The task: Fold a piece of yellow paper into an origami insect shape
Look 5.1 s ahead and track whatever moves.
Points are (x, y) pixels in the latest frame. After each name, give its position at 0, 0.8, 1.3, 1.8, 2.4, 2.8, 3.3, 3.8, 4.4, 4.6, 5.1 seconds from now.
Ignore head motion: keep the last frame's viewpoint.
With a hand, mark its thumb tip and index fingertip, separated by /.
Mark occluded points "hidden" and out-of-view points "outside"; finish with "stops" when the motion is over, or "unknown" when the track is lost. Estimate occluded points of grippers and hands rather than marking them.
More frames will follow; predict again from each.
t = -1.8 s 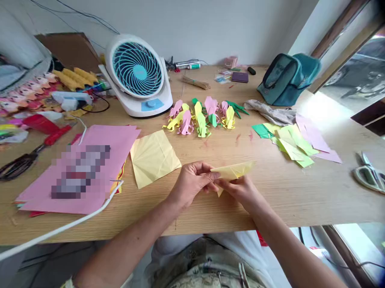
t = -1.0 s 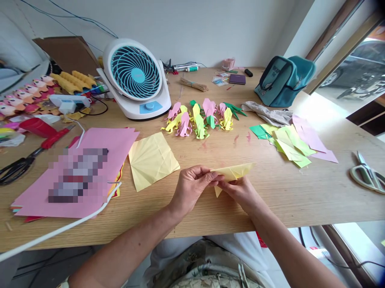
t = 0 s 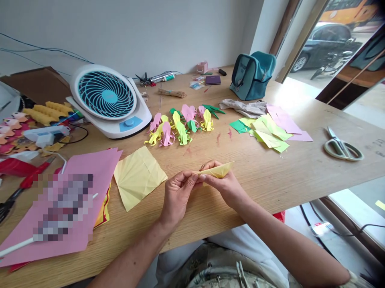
folded yellow origami paper: (218, 170) (215, 170) (202, 166) (197, 165) (195, 167) (196, 170) (198, 169) (198, 171) stops
left hand: (199, 175)/(200, 177) (200, 175)/(198, 176) (191, 171)/(184, 171) (198, 178)/(193, 176) (199, 177)/(195, 175) (199, 177)/(192, 175) (201, 178)/(194, 180) (199, 180)/(192, 178) (196, 179)/(189, 178) stops
right hand: (201, 177)/(205, 173) (204, 174)/(207, 174) (200, 177)/(202, 173) (202, 178)/(210, 185) (197, 181)/(201, 183) (198, 179)/(207, 187) (192, 189)/(201, 194) (191, 194)/(200, 196) (195, 191)/(213, 196) (195, 192)/(206, 197) (202, 177)/(204, 184)

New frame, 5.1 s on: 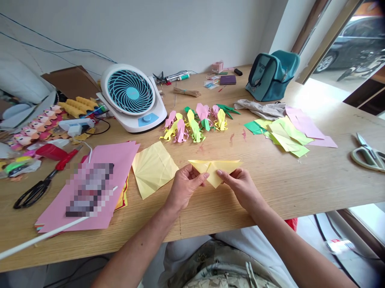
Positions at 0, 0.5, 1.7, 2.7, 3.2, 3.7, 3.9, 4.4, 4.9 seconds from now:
folded yellow origami paper: (214, 170) (214, 171) (215, 170) (221, 193) (218, 185) (226, 196) (223, 194) (226, 195) (229, 199)
left hand: (211, 173)/(203, 176) (205, 169)/(196, 171) (216, 176)/(209, 181) (217, 215)/(221, 201) (222, 251)/(219, 202) (222, 252)/(221, 204) (222, 253)/(222, 205) (237, 239)/(228, 195) (244, 220)/(234, 183)
right hand: (217, 173)/(217, 181) (216, 176)/(219, 184) (217, 175)/(217, 181) (228, 198)/(222, 198) (218, 214)/(208, 189) (233, 178)/(227, 162) (237, 220)/(228, 190) (238, 239)/(231, 210) (237, 238)/(233, 213)

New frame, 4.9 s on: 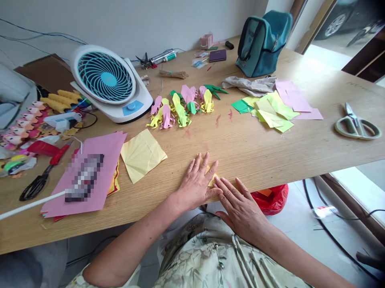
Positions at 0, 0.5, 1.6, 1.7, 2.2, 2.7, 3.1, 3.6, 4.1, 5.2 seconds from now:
folded yellow origami paper: (211, 177) (211, 176) (217, 179) (217, 176) (209, 172) (205, 164) (203, 163) (202, 161) (202, 162) (209, 172)
left hand: (223, 194)/(217, 163) (209, 169)/(206, 150) (200, 154)/(199, 153) (206, 155)/(209, 163) (203, 142)/(207, 154) (200, 144)/(202, 156) (204, 151)/(200, 152) (202, 149)/(196, 145) (203, 151)/(197, 143) (207, 158)/(204, 163)
right hand: (217, 209)/(214, 189) (215, 210)/(213, 186) (242, 197)/(236, 189) (243, 195)/(236, 190) (231, 186)/(227, 169) (212, 173)/(218, 185) (213, 174)/(208, 164) (213, 176)/(209, 162) (216, 179)/(208, 162) (206, 167)/(210, 166)

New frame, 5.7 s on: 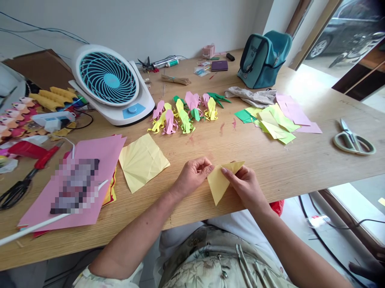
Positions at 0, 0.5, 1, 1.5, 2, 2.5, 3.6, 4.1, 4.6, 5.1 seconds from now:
folded yellow origami paper: (221, 181) (221, 176) (226, 162) (227, 179) (218, 182) (216, 180) (215, 177) (213, 181) (210, 176) (212, 181)
left hand: (216, 167)/(210, 173) (215, 165)/(207, 171) (215, 165)/(211, 173) (213, 168)/(212, 171) (214, 165)/(211, 161) (211, 162)/(211, 164) (205, 156)/(206, 162) (206, 159)/(205, 163) (203, 155)/(198, 160) (203, 161)/(203, 166)
right hand: (221, 172)/(221, 173) (230, 166)/(232, 174) (239, 160)/(241, 166) (249, 159)/(248, 152) (223, 173)/(216, 166) (223, 173)/(212, 164) (229, 165)/(222, 159) (211, 168)/(220, 178) (217, 167)/(228, 179) (219, 175)/(215, 179)

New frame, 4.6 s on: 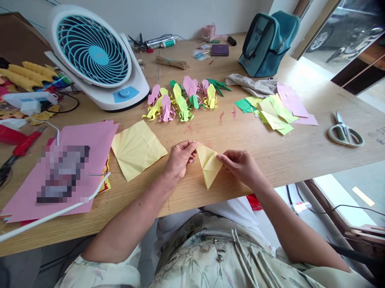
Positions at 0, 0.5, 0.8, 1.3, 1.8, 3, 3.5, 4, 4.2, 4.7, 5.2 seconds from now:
folded yellow origami paper: (209, 164) (210, 170) (209, 169) (210, 173) (211, 170) (210, 168) (212, 170) (210, 174) stops
left hand: (203, 143)/(198, 149) (202, 149)/(201, 155) (198, 152)/(198, 148) (205, 156)/(203, 158) (201, 169)/(209, 161) (203, 177)/(208, 160) (202, 177)/(209, 160) (202, 177)/(210, 160) (203, 177)/(210, 161) (203, 179)/(210, 161) (216, 190)/(218, 164)
right hand: (217, 156)/(227, 168) (218, 164)/(213, 167) (222, 170)/(212, 169) (216, 174)/(208, 166) (227, 193)/(213, 177) (223, 202)/(207, 181) (223, 214)/(206, 192) (219, 197)/(210, 169) (218, 206)/(208, 179) (226, 207)/(211, 185) (218, 194)/(212, 168)

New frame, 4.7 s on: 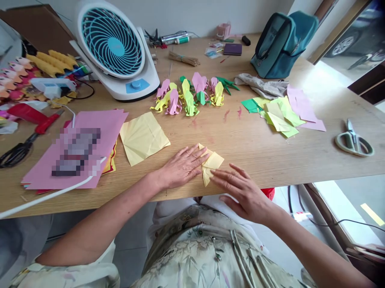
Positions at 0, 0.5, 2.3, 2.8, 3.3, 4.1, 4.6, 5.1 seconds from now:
folded yellow origami paper: (210, 164) (208, 165) hidden (209, 165) (208, 162) (210, 170) (215, 178) (219, 176)
left hand: (201, 171)/(210, 155) (213, 183)/(217, 158) unknown
right hand: (220, 199)/(208, 176) (214, 186)/(211, 161) unknown

